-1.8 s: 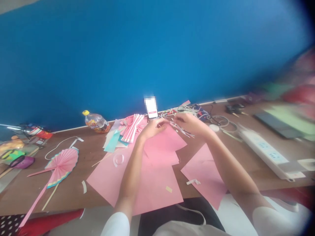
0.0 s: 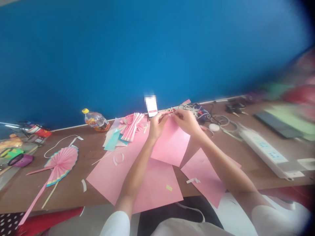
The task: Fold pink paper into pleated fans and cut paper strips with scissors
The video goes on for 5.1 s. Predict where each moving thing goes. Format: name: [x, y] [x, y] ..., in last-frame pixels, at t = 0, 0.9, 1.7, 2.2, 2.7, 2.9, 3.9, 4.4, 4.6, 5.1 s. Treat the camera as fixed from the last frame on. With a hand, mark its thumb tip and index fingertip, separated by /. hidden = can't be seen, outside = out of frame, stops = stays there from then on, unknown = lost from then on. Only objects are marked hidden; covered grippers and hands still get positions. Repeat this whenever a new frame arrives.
pink paper sheet: [170, 142] [170, 141] [171, 141] [169, 140] [162, 145] stops
thin white paper strip: [169, 113] [170, 113] [170, 114] [167, 118] [163, 125] [163, 126] [164, 127] stops
left hand: [169, 116]/[171, 112] [169, 116]/[171, 113] [169, 116]/[168, 115] [160, 119]/[158, 117] [153, 123]/[154, 122] [153, 124]/[155, 123] [153, 126]/[155, 126] [153, 125]/[155, 126] [153, 125]/[155, 126] [155, 124]/[157, 124]
right hand: [173, 115]/[174, 119] [174, 115]/[174, 120] [172, 117]/[171, 120] [174, 123]/[171, 121] [171, 131]/[173, 133] [172, 134]/[171, 135] [175, 130]/[174, 130] [177, 132]/[177, 135] [176, 132]/[178, 135] [175, 128]/[176, 130]

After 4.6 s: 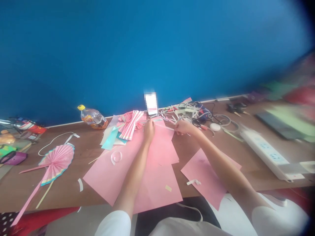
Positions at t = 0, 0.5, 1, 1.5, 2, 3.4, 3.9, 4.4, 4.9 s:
left hand: [153, 123]/[155, 124] [155, 123]/[157, 123] [155, 129]/[156, 125] [154, 131]/[159, 126] [158, 131]/[160, 125] stops
right hand: [177, 132]/[178, 134] [175, 128]/[176, 129] [175, 126]/[176, 128] [177, 128]/[178, 130] [178, 131]/[177, 130] [181, 133]/[175, 132] stops

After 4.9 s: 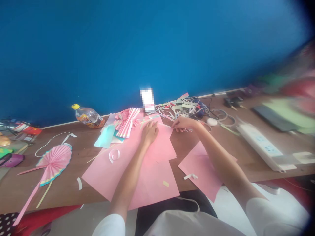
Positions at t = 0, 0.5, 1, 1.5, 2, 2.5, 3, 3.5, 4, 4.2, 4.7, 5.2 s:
pink paper sheet: [160, 144] [160, 144] [160, 144] [160, 144] [160, 143] [160, 146] [164, 145] [168, 149] [162, 146] [159, 147] [156, 144] [156, 144]
thin white paper strip: [165, 125] [165, 125] [166, 126] [167, 125] hidden hidden hidden [167, 116] [173, 112] stops
left hand: [157, 128]/[158, 121] [157, 128]/[158, 121] [158, 128]/[158, 122] [161, 129]/[161, 122] [159, 127]/[159, 121] [168, 124]/[170, 124] [172, 123]/[171, 125] [168, 122]/[169, 124] [163, 123]/[165, 122] [161, 120]/[163, 119] [159, 125]/[161, 123] [160, 126]/[163, 123]
right hand: [177, 128]/[172, 130] [176, 128]/[172, 130] [177, 129]/[173, 130] [176, 130]/[174, 130] [177, 125]/[170, 122] [175, 123]/[171, 122] [174, 122]/[175, 125] [172, 120]/[171, 120] [181, 110]/[176, 108] [179, 114]/[174, 109] [179, 106]/[185, 112] [177, 108]/[178, 108]

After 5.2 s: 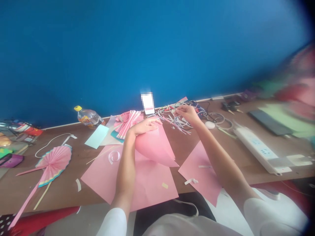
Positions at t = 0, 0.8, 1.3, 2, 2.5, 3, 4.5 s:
pink paper sheet: [155, 146] [153, 161] [153, 164] [161, 149] [163, 149] [163, 150] [162, 153]
left hand: [159, 128]/[162, 125] [156, 127]/[159, 123] [159, 128]/[161, 124] [164, 124]/[165, 126] [164, 127]/[165, 129] stops
right hand: [175, 111]/[177, 111] [178, 108]/[177, 107] [178, 108]/[179, 110] [174, 110]/[175, 111] [178, 107]/[179, 110] [178, 110]/[179, 108] [187, 106]/[188, 107]

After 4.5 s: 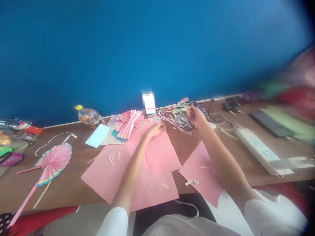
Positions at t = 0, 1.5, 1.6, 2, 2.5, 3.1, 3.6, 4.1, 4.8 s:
curled white paper strip: hidden hidden hidden hidden [185, 117] [181, 112] [167, 117] [168, 119] [165, 118]
left hand: [165, 128]/[166, 129] [166, 128]/[166, 129] [166, 129]/[167, 129] [166, 129]/[167, 129] [166, 129]/[166, 130] [168, 122]/[168, 124] [165, 116]/[165, 120] [167, 117]/[170, 124] [168, 123]/[171, 114]
right hand: [188, 106]/[190, 108] [188, 111]/[190, 106] [192, 107]/[195, 105] [191, 108]/[194, 107] [188, 117]/[187, 116] [183, 117]/[176, 112] [173, 121]/[165, 112] [175, 120]/[168, 118] [175, 113]/[170, 109]

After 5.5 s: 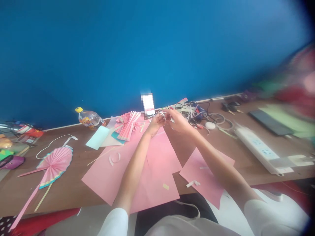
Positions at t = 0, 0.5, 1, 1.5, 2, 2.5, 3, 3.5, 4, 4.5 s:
curled white paper strip: [165, 117] [165, 117] [165, 117] [168, 122] [172, 118] [173, 120] [168, 118] [166, 119] [166, 119] [163, 119]
left hand: [169, 123]/[167, 115] [168, 122]/[166, 114] [167, 121]/[164, 116] [167, 119]/[166, 114] [169, 123]/[170, 124] [172, 126]/[174, 127] [165, 122]/[168, 124] [165, 126]/[167, 121] [166, 124]/[166, 121] [163, 126]/[165, 122]
right hand: [169, 120]/[161, 111] [168, 119]/[162, 112] [168, 118]/[166, 120] [170, 115]/[170, 116] [177, 108]/[176, 109] [183, 103]/[182, 103] [193, 103]/[195, 96] [166, 122]/[165, 120] [167, 121]/[166, 122] [166, 123]/[169, 127]

